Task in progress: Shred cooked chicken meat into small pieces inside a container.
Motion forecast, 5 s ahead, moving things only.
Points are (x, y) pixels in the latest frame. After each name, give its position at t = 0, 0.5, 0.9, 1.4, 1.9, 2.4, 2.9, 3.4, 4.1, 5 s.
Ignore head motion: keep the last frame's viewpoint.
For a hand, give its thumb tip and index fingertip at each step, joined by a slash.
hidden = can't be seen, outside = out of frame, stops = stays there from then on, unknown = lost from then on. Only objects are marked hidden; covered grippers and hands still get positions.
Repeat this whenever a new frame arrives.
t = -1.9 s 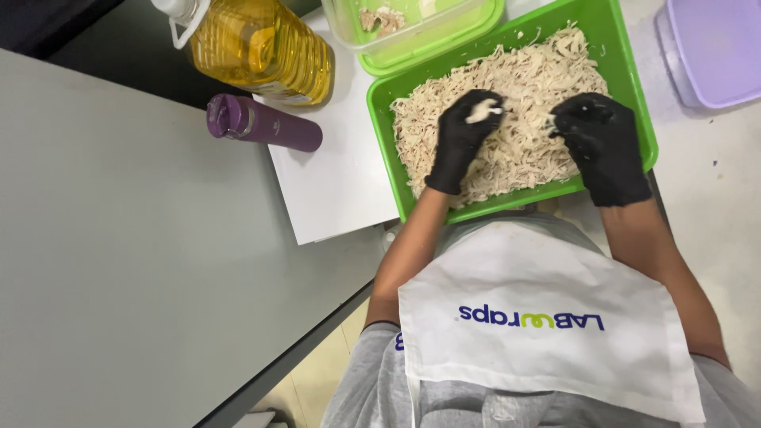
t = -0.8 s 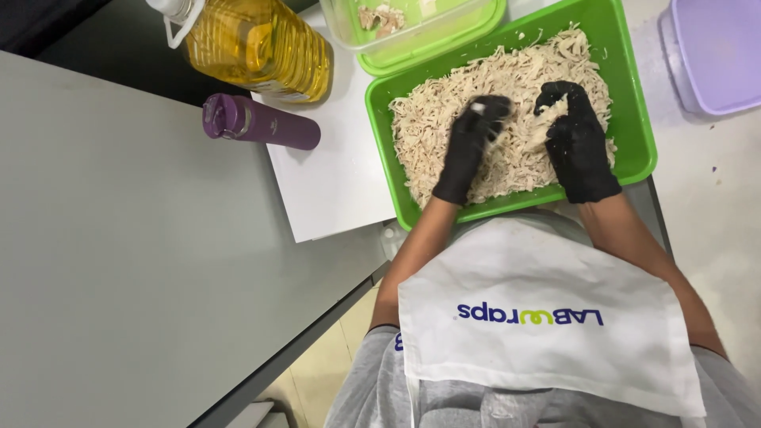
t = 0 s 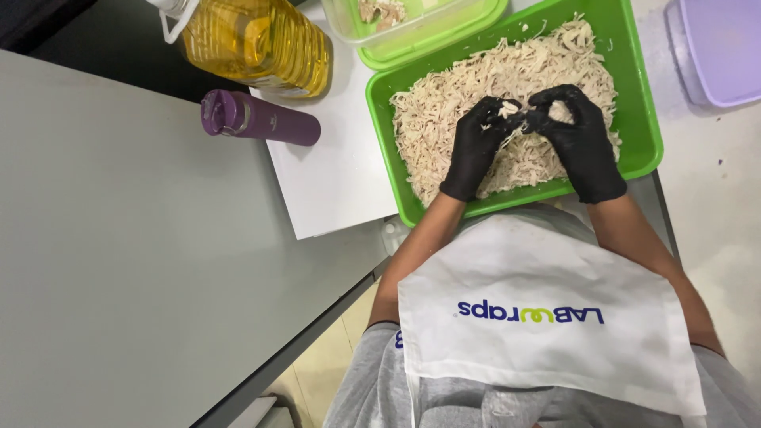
piece of cooked chicken: (529, 114) (523, 124) (510, 125) (519, 134) (494, 115) (516, 92) (481, 121) (513, 111) (472, 103) (488, 103)
left hand: (514, 122)/(515, 109) (508, 121)/(517, 106) (498, 114)/(503, 92) (506, 116)/(496, 80) (470, 79)/(485, 60) (515, 110)/(510, 78) (471, 111)/(486, 95) (506, 118)/(506, 104) (481, 106)/(480, 88) (503, 108)/(499, 92)
right hand: (531, 121)/(535, 107) (524, 127)/(532, 106) (534, 119)/(528, 107) (507, 141)/(513, 119) (519, 113)/(518, 96) (518, 100)/(522, 92) (531, 91)/(535, 82) (515, 121)/(523, 101) (523, 122)/(527, 111) (533, 124)/(541, 114)

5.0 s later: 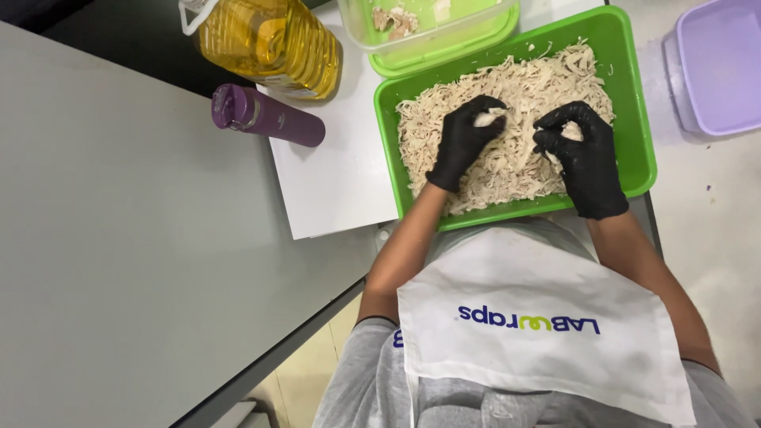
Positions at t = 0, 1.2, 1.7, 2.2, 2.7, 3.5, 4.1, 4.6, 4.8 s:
piece of cooked chicken: (492, 117) (501, 124) (504, 125) (515, 134) (512, 132) (519, 120) (516, 131) (539, 143) (517, 145)
left hand: (505, 122)/(502, 107) (495, 136)/(491, 115) (502, 134)/(499, 118) (499, 134)/(503, 105) (489, 133)/(495, 114) (501, 128)/(501, 111) (502, 132)/(511, 115) (476, 124)/(482, 128) (511, 129)/(515, 125)
right hand: (536, 140)/(544, 130) (501, 136)/(507, 114) (513, 141)/(517, 130) (500, 148)/(512, 130) (539, 118)/(538, 109) (511, 134)/(522, 112) (542, 118)/(541, 116) (547, 130)/(543, 121) (531, 136)/(527, 128)

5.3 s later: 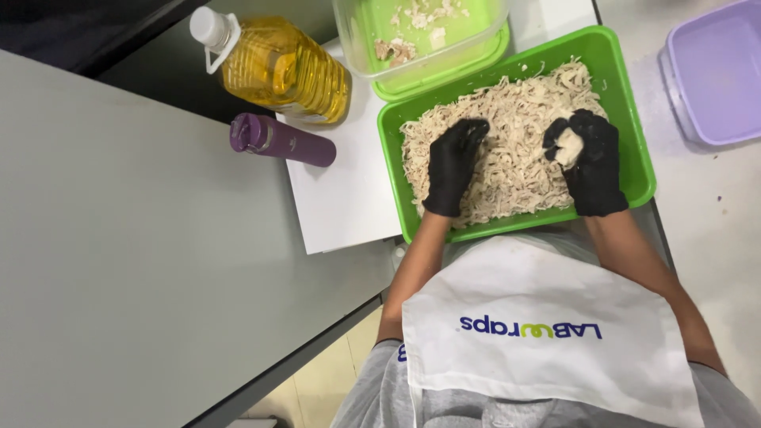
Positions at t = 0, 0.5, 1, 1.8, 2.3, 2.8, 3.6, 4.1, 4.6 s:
piece of cooked chicken: (568, 147) (525, 152) (524, 134) (509, 143) (522, 137) (511, 164) (517, 153) (536, 144) (512, 144)
left hand: (484, 132)/(483, 123) (525, 145)/(524, 123) (515, 143)/(512, 131) (497, 141)/(494, 106) (508, 142)/(508, 126) (469, 117)/(480, 127) (520, 159)/(517, 138) (514, 155)/(517, 134) (508, 150)/(508, 131)
right hand: (580, 121)/(569, 135) (533, 136)/(535, 99) (525, 144)/(525, 130) (501, 158)/(504, 140) (526, 136)/(527, 128) (503, 174)/(504, 163) (525, 159)/(524, 148) (539, 146)/(526, 119) (515, 159)/(520, 137)

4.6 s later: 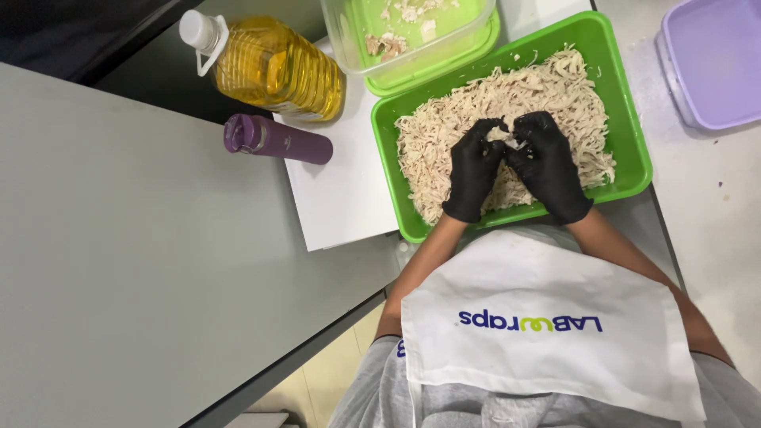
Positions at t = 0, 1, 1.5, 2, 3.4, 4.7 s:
piece of cooked chicken: (504, 137) (512, 131) (519, 137) (534, 151) (514, 132) (515, 139)
left hand: (500, 143)/(500, 123) (510, 138)/(494, 98) (515, 147)/(509, 129) (482, 133)/(478, 117) (505, 148)/(502, 123) (504, 144)/(505, 122)
right hand: (507, 152)/(512, 129) (509, 135)/(516, 126) (526, 149)/(519, 134) (523, 139)/(517, 129) (516, 137)/(525, 125) (522, 145)/(529, 133)

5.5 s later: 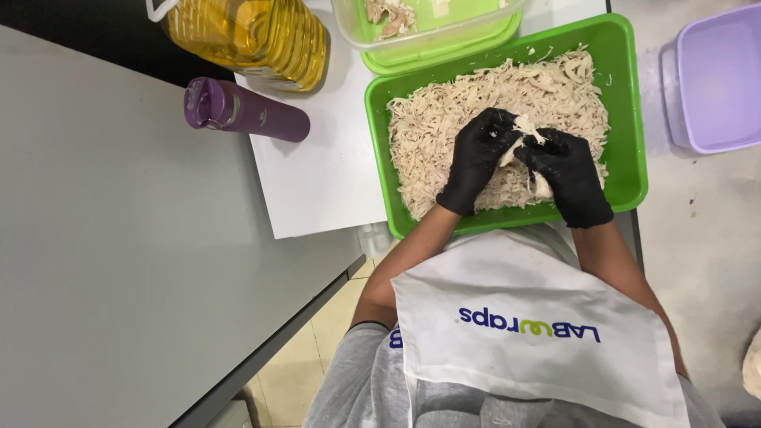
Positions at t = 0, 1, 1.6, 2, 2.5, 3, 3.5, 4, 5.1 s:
piece of cooked chicken: (524, 134) (526, 143) (535, 164) (503, 146) (515, 136) (506, 141) (503, 141) (520, 138) (508, 126)
left hand: (516, 135)/(513, 122) (517, 147)/(517, 130) (502, 160)/(502, 137) (497, 154)/(496, 137) (496, 143)/(495, 132) (514, 151)/(509, 135) (513, 149)/(505, 134) (513, 143)/(517, 132) (505, 127)/(510, 108)
right hand: (520, 155)/(522, 141) (531, 157)/(536, 145) (550, 125)/(537, 129) (502, 165)/(512, 150) (538, 141)/(546, 126) (521, 159)/(524, 140) (517, 145)/(526, 136) (545, 135)/(551, 124) (514, 144)/(523, 122)

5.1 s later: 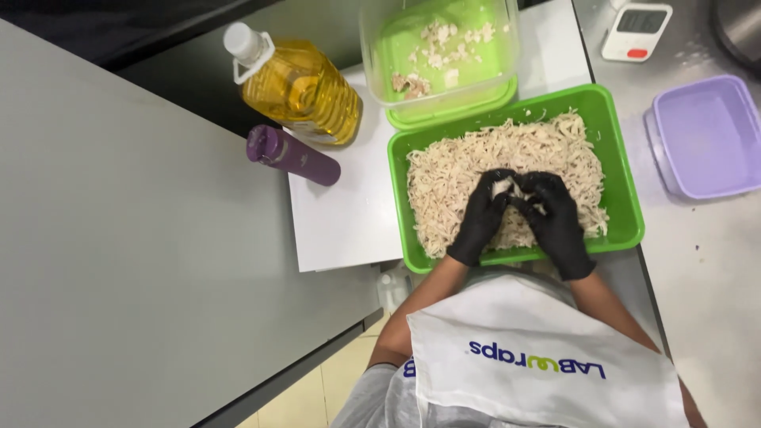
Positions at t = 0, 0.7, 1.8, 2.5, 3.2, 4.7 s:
piece of cooked chicken: (509, 188) (532, 191) (524, 178) (516, 179) (509, 180) (497, 191)
left hand: (507, 190)/(510, 173) (527, 193)/(533, 170) (516, 189)/(514, 169) (517, 191)/(512, 172) (499, 186)/(493, 177) (500, 201)/(496, 182)
right hand: (515, 204)/(522, 185) (529, 203)/(537, 188) (528, 188)/(537, 173) (528, 185)/(533, 173) (515, 183)/(513, 175) (508, 196)/(511, 189)

